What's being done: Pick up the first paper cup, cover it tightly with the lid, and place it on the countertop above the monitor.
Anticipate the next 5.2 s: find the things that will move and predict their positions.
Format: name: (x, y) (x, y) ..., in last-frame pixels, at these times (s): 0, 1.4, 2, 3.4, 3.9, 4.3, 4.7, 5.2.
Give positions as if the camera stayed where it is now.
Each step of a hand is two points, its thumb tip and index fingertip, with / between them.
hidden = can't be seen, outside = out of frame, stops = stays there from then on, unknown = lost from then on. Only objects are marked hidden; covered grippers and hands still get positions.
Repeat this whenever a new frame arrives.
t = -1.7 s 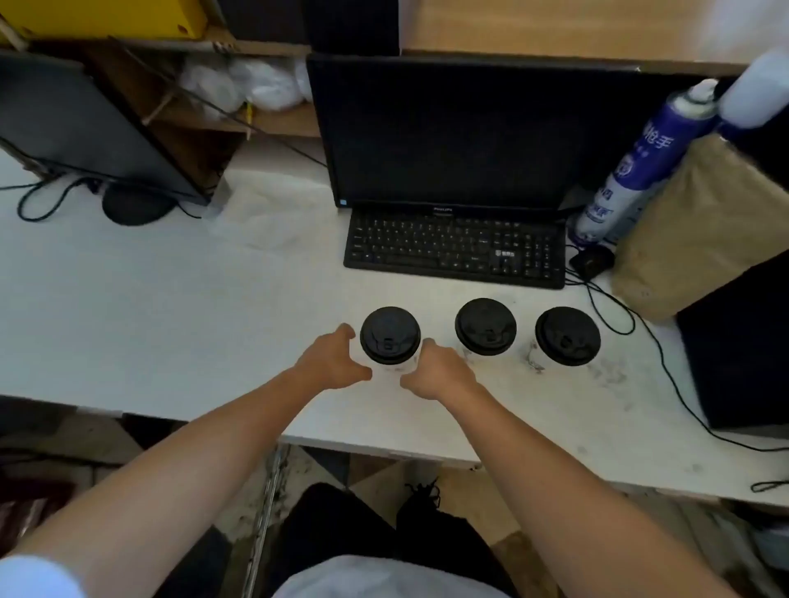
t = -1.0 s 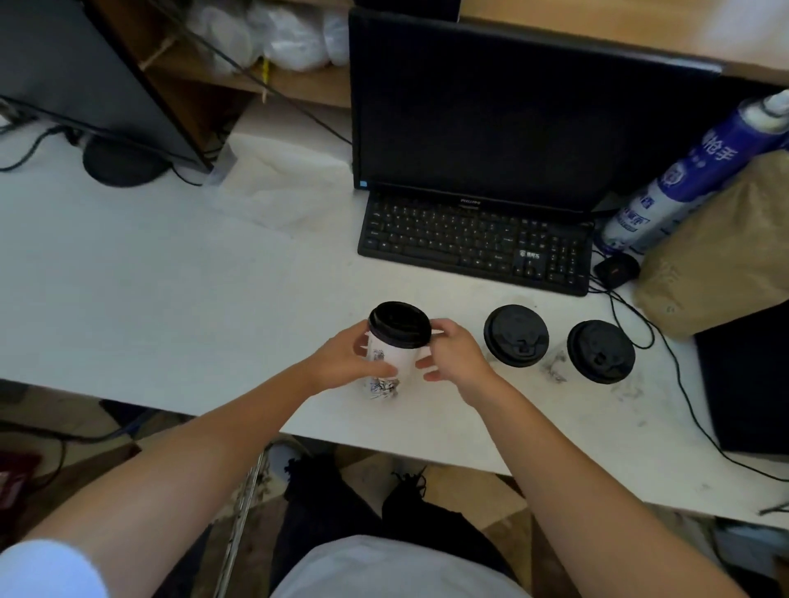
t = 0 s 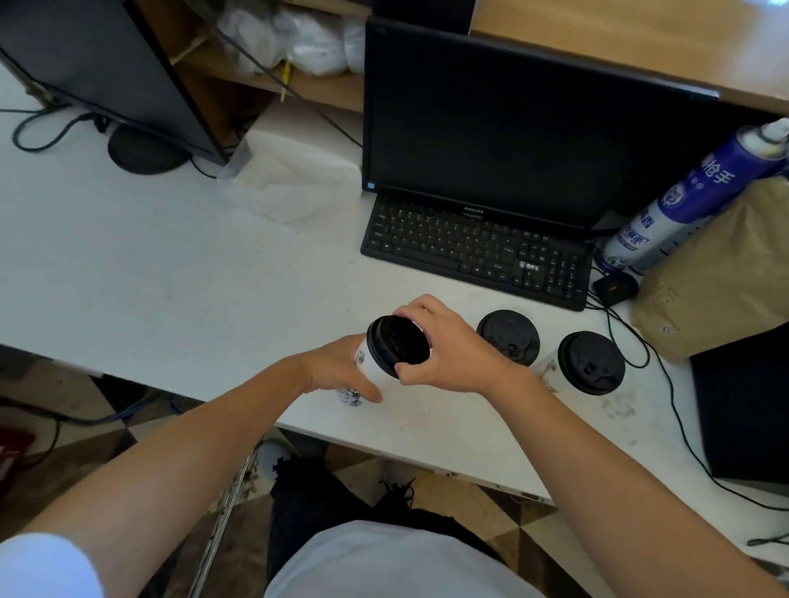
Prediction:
white paper cup with black lid: (385, 356) (393, 347) (397, 329) (391, 332) stops
left hand: (378, 401)/(395, 365) (401, 389)/(408, 340) (394, 359)/(395, 307) (363, 308)/(378, 299) (354, 298)/(360, 312) (363, 295)/(359, 318) (366, 294)/(356, 315) (365, 296)/(364, 302)
right hand: (395, 366)/(391, 319) (398, 322)/(414, 310) (393, 342)/(425, 297) (428, 315)/(412, 318) (423, 319)/(408, 320) (424, 314)/(407, 316) stops

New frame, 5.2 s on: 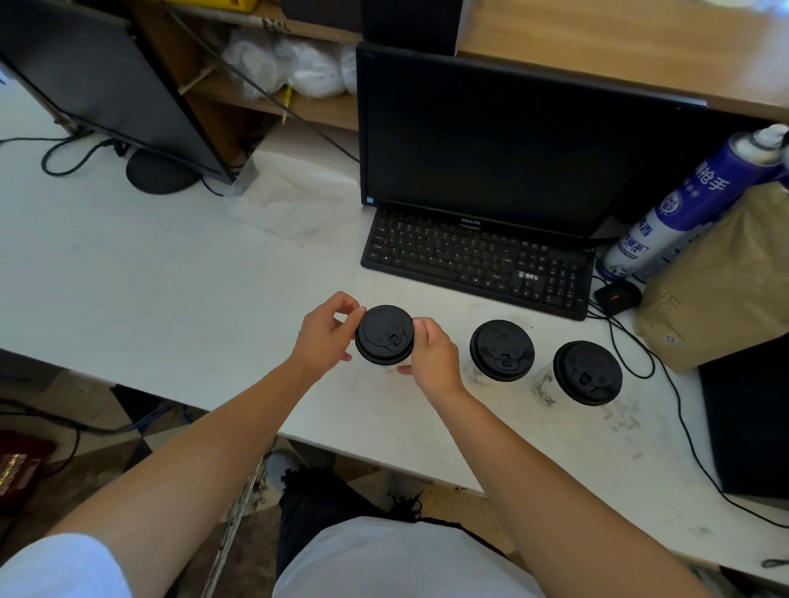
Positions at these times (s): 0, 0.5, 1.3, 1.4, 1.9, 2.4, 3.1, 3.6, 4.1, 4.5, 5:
white paper cup with black lid: (385, 339) (385, 341) (384, 341) (385, 340) (385, 340) (390, 343) (380, 336) (395, 280) (424, 234) (424, 279) (421, 259)
left hand: (360, 307)/(359, 313) (356, 312)/(367, 312) (357, 311)/(360, 316) (353, 313)/(359, 317) (343, 369)/(366, 328) (346, 370)/(320, 326) (331, 375)/(310, 331) stops
right hand: (421, 322)/(403, 326) (419, 336)/(408, 333) (419, 336)/(406, 326) (419, 339)/(407, 328) (398, 368)/(409, 331) (377, 379)/(400, 321) (357, 363)/(387, 322) (385, 315)/(407, 255) (448, 253)/(423, 188) (428, 293)/(405, 247) (449, 278)/(420, 213)

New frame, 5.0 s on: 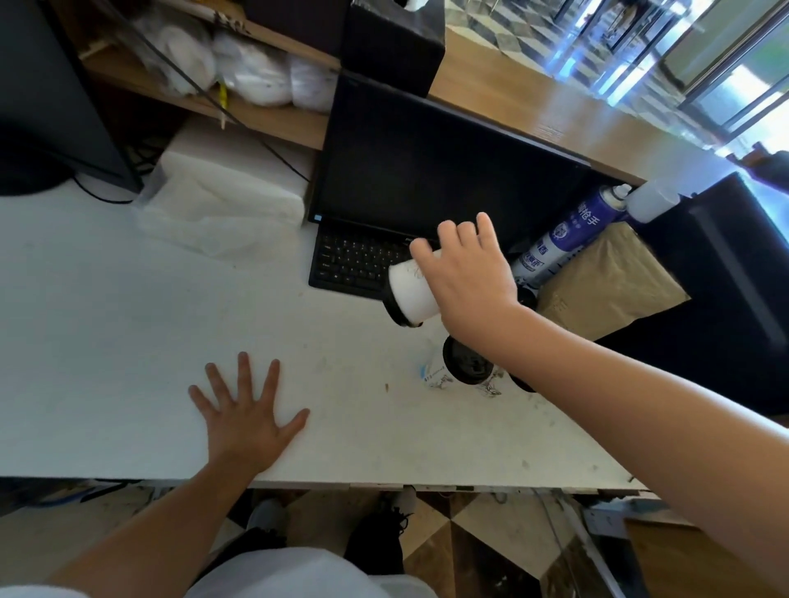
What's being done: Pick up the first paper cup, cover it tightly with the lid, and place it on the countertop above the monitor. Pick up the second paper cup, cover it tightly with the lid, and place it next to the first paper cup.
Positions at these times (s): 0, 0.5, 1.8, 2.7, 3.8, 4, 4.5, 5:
white paper cup with black lid: (425, 285) (439, 254) (448, 249) (541, 45) (519, 40) (526, 38) (526, 59) (526, 59)
left hand: (304, 408)/(265, 364) (305, 407)/(264, 366) (442, 298)/(451, 237) (535, 94)/(523, 51) (520, 89)/(502, 43) (512, 99)/(485, 40) (522, 174)/(521, 132) (441, 377)/(436, 328)
right hand: (451, 301)/(424, 242) (407, 285)/(455, 248) (432, 282)/(455, 238) (538, 61)/(545, 34) (509, 70)/(524, 51) (527, 70)/(545, 58) (545, 178)/(545, 156) (477, 356)/(481, 324)

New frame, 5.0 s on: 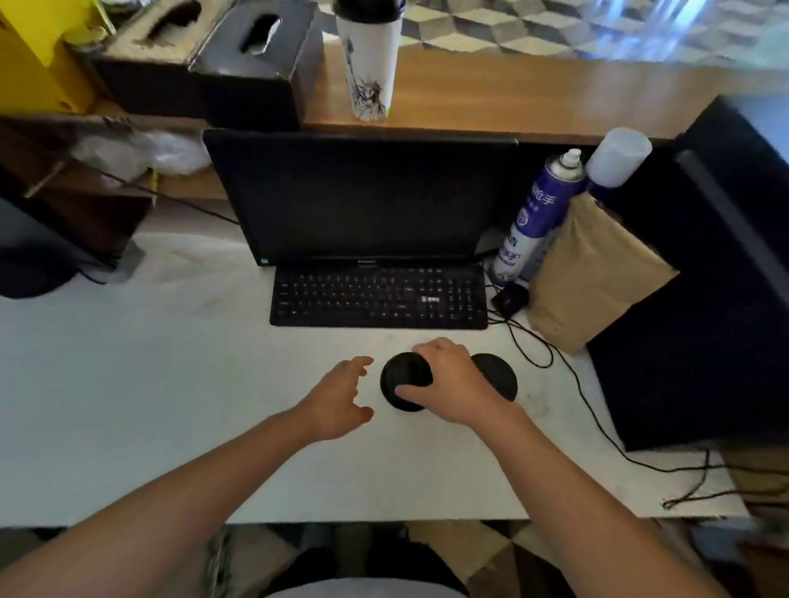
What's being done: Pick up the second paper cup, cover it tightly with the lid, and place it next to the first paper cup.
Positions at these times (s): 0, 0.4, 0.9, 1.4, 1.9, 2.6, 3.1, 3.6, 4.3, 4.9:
white paper cup with black lid: (406, 382) (401, 379) (389, 382) (372, 390) (362, 385) (348, 370) (348, 372) (350, 358) (364, 395) (362, 402)
left hand: (373, 411)/(371, 357) (397, 418)/(386, 371) (394, 431)/(373, 378) (373, 464)/(365, 416) (362, 452)/(357, 405) (356, 433)/(344, 389) (361, 431)/(344, 389) (369, 413)/(338, 369) (341, 394)/(359, 377) (332, 399)/(352, 395)
right hand: (397, 386)/(415, 347) (397, 396)/(409, 359) (390, 389)/(403, 357) (384, 380)/(382, 363) (373, 414)/(372, 358) (353, 374)/(353, 337) (357, 382)/(351, 336) (347, 388)/(365, 328) (381, 396)/(376, 376) (391, 387)/(372, 387)

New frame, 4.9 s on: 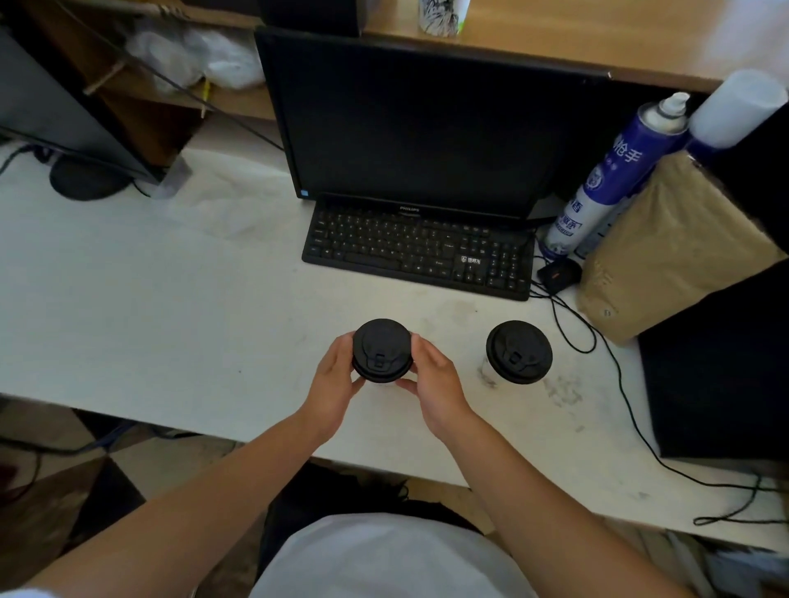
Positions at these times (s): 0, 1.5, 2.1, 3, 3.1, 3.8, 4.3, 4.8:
white paper cup with black lid: (382, 354) (377, 353) (375, 352) (370, 358) (370, 359) (380, 358) (398, 325) (421, 273)
left hand: (351, 338)/(372, 338) (343, 326)/(347, 347) (342, 326)/(356, 325) (334, 323)/(346, 343) (332, 325)/(346, 344) (318, 336)/(341, 345) (336, 397)/(303, 351) (337, 395)/(302, 349)
right hand: (414, 336)/(395, 334) (409, 339)/(394, 340) (411, 337)/(396, 340) (401, 366)/(391, 350) (393, 375)/(390, 348) (375, 394)/(381, 335) (408, 360)/(392, 295) (422, 288)/(401, 253)

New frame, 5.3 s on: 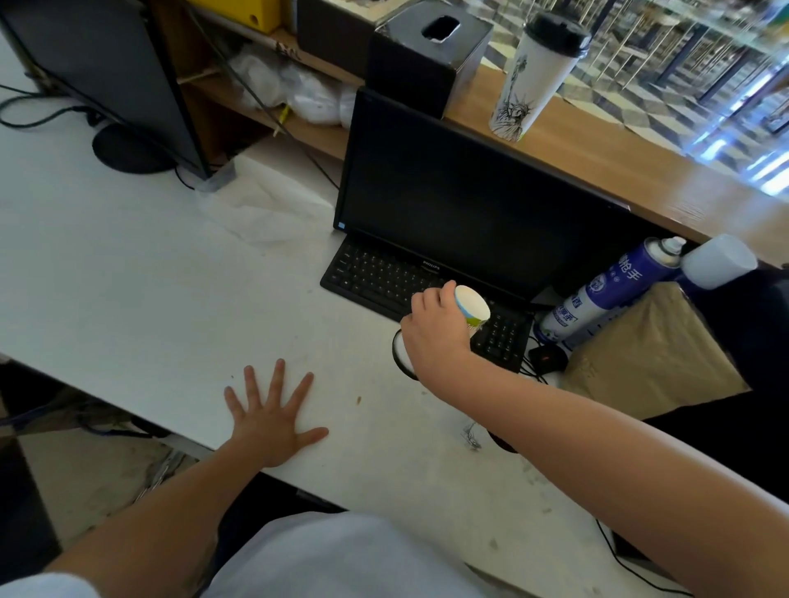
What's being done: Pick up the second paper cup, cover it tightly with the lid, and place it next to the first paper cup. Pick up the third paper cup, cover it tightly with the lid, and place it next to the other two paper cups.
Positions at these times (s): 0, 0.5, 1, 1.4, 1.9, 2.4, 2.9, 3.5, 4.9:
white paper cup with black lid: (440, 333) (407, 342) (393, 377) (408, 370) (468, 296) (624, 116) (623, 106) (603, 104) (581, 149)
white paper cup with black lid: (492, 434) (492, 434) (492, 434) (492, 434) (492, 434) (492, 434) hidden hidden (498, 414)
left hand: (330, 425)/(307, 371) (331, 426)/(308, 372) (329, 425)/(305, 371) (371, 413)/(384, 347) (458, 338)/(470, 282) (598, 172)/(605, 119) (589, 155)/(600, 115) (563, 154)/(567, 112) (484, 443)/(496, 396)
right hand: (431, 337)/(428, 310) (423, 381)/(399, 320) (393, 422)/(389, 363) (409, 412)/(402, 357) (467, 328)/(479, 286) (629, 144)/(641, 104) (629, 127)/(633, 100) (598, 135)/(606, 113) (530, 430)/(529, 408)

